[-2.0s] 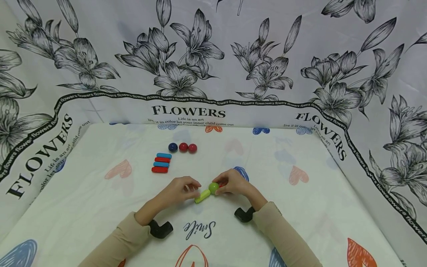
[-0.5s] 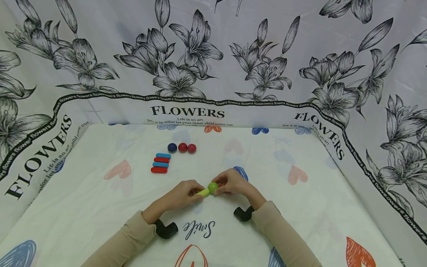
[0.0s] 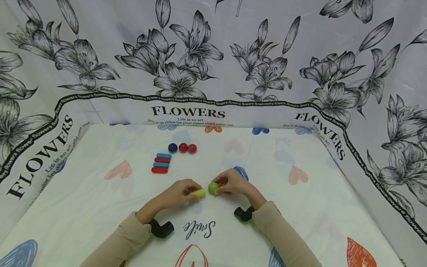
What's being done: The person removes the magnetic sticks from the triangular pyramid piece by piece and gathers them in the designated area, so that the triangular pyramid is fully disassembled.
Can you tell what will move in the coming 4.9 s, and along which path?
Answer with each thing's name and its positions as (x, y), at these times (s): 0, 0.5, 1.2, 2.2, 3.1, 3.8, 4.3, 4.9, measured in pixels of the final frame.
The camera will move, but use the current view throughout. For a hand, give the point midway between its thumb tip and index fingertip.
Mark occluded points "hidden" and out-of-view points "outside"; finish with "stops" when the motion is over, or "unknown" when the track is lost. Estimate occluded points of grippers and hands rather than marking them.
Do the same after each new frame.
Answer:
yellow-green magnetic stick: (198, 193) (189, 187) (176, 182) (162, 177) (158, 173) stops
left hand: (195, 196) (186, 191) (173, 185) (158, 180) (153, 176) (156, 177) (176, 186) (197, 201)

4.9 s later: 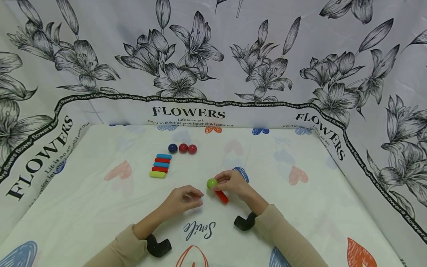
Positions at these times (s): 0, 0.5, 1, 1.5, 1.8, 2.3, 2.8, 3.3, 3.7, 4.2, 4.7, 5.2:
green magnetic ball: (212, 184) (210, 183) (208, 183) (208, 184) (212, 176) (212, 166) (208, 159) (205, 155) (204, 152) stops
red magnetic stick: (222, 196) (214, 198) (208, 200) (208, 200) (210, 205) stops
left hand: (198, 201) (203, 198) (205, 198) (205, 200) (207, 204) stops
right hand: (207, 186) (206, 183) (203, 184) (202, 185) (206, 178) (207, 166) (203, 158) (200, 155) (198, 152) (196, 150) stops

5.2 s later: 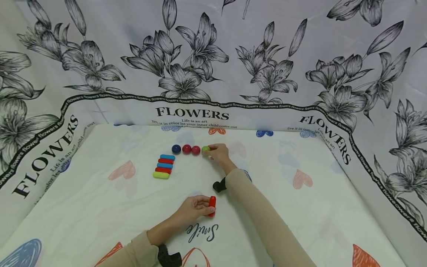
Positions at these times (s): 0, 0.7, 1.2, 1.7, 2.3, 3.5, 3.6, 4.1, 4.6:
red magnetic stick: (212, 206) (212, 206) (211, 204) (207, 198) (196, 190) (175, 182) (173, 182) (164, 181) (159, 180)
left hand: (210, 206) (210, 206) (209, 204) (204, 198) (194, 190) (173, 184) (171, 184) (161, 183) (155, 182)
right hand: (200, 150) (202, 150) (204, 151) (206, 153) (209, 157) (214, 166) (214, 167) (217, 171) (220, 172)

